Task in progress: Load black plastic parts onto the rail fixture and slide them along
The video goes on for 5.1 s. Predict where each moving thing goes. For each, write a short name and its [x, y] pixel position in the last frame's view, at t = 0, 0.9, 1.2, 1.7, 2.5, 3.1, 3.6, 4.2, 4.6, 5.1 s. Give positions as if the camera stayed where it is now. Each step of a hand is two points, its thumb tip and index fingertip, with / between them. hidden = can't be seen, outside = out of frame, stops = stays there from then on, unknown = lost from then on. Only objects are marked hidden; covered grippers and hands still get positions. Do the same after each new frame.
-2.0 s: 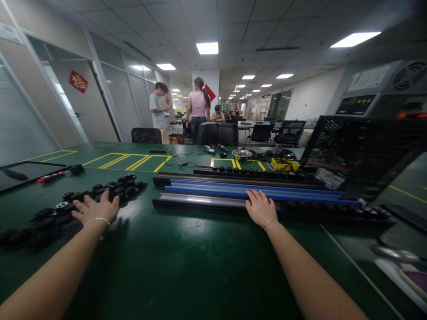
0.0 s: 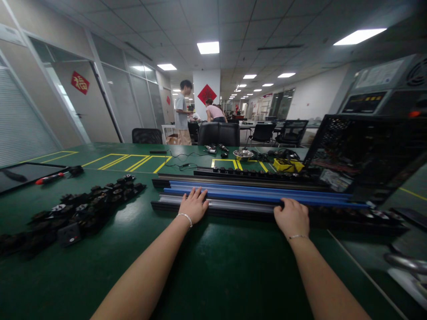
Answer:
black plastic part: [282, 205] [280, 206] [279, 206] [272, 205] [262, 206] [254, 206] [244, 206] [236, 204] [233, 204] [227, 204]
right hand: [280, 207]/[282, 199] [277, 206]/[283, 200] [276, 207]/[281, 200] [270, 207]/[274, 200] [261, 207]/[262, 201] [255, 209]/[253, 200] [252, 212]/[249, 202] [245, 218]/[239, 204] [243, 219]/[237, 206] [242, 223]/[230, 208]

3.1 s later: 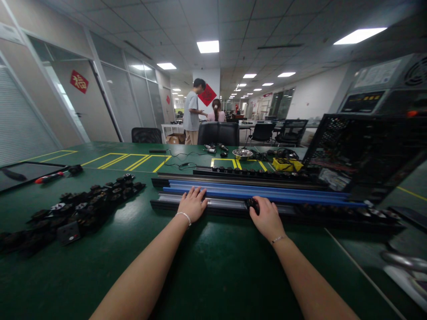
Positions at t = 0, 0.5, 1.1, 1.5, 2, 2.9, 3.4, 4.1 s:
black plastic part: [252, 204] [243, 204] [235, 203] [231, 203] [226, 203] [222, 203] [214, 202] [202, 199]
right hand: [253, 207]/[252, 199] [250, 211]/[247, 200] [243, 216]/[238, 203] [242, 218]/[235, 204] [240, 221]/[229, 207] [243, 216]/[239, 207] unknown

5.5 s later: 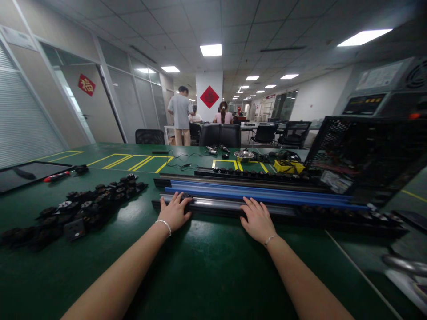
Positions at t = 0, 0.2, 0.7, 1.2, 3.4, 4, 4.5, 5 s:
right hand: [243, 217]/[240, 210] [243, 217]/[240, 210] [243, 216]/[241, 211] [244, 215]/[241, 212] [244, 215]/[241, 211] [247, 210]/[243, 207] [289, 208]/[294, 198] [288, 208]/[288, 201]

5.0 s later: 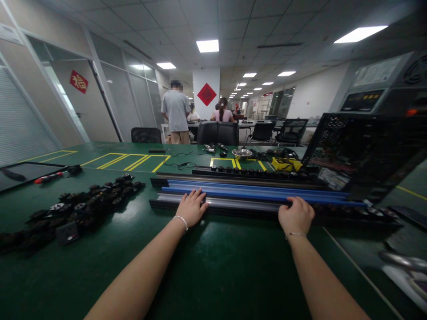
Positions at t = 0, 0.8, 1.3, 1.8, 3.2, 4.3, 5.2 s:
black plastic part: [290, 205] [294, 205] [290, 206] [282, 205] [265, 204] [248, 203] [239, 202]
right hand: [287, 206]/[286, 199] [291, 207]/[292, 197] [285, 206]/[294, 200] [278, 206]/[284, 200] [260, 204]/[264, 198] [252, 207]/[250, 199] [246, 211]/[244, 205]

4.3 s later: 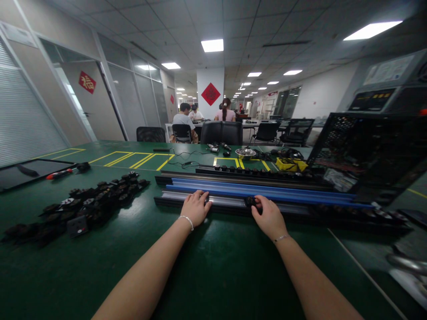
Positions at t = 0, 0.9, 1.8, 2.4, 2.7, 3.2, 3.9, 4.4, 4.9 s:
black plastic part: [251, 202] [242, 201] [232, 200] [231, 201] [228, 201] [217, 198] [206, 196] [196, 195] [190, 195]
left hand: [210, 202]/[208, 193] [210, 202]/[209, 193] [228, 223]/[238, 204] [238, 221]/[239, 200] [233, 218]/[236, 201] [222, 215]/[225, 200] [210, 213]/[213, 198] [200, 211]/[203, 197] unknown
right hand: [255, 206]/[254, 198] [249, 210]/[248, 204] [244, 215]/[239, 201] stops

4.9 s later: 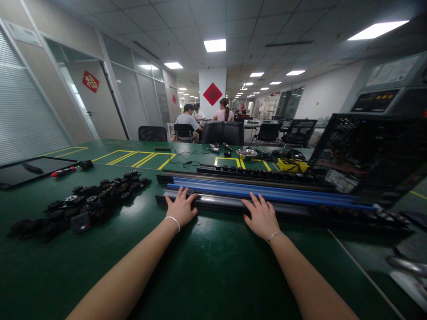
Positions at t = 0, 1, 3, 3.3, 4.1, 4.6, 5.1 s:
black plastic part: [191, 194] [178, 194] [140, 185] hidden hidden hidden hidden

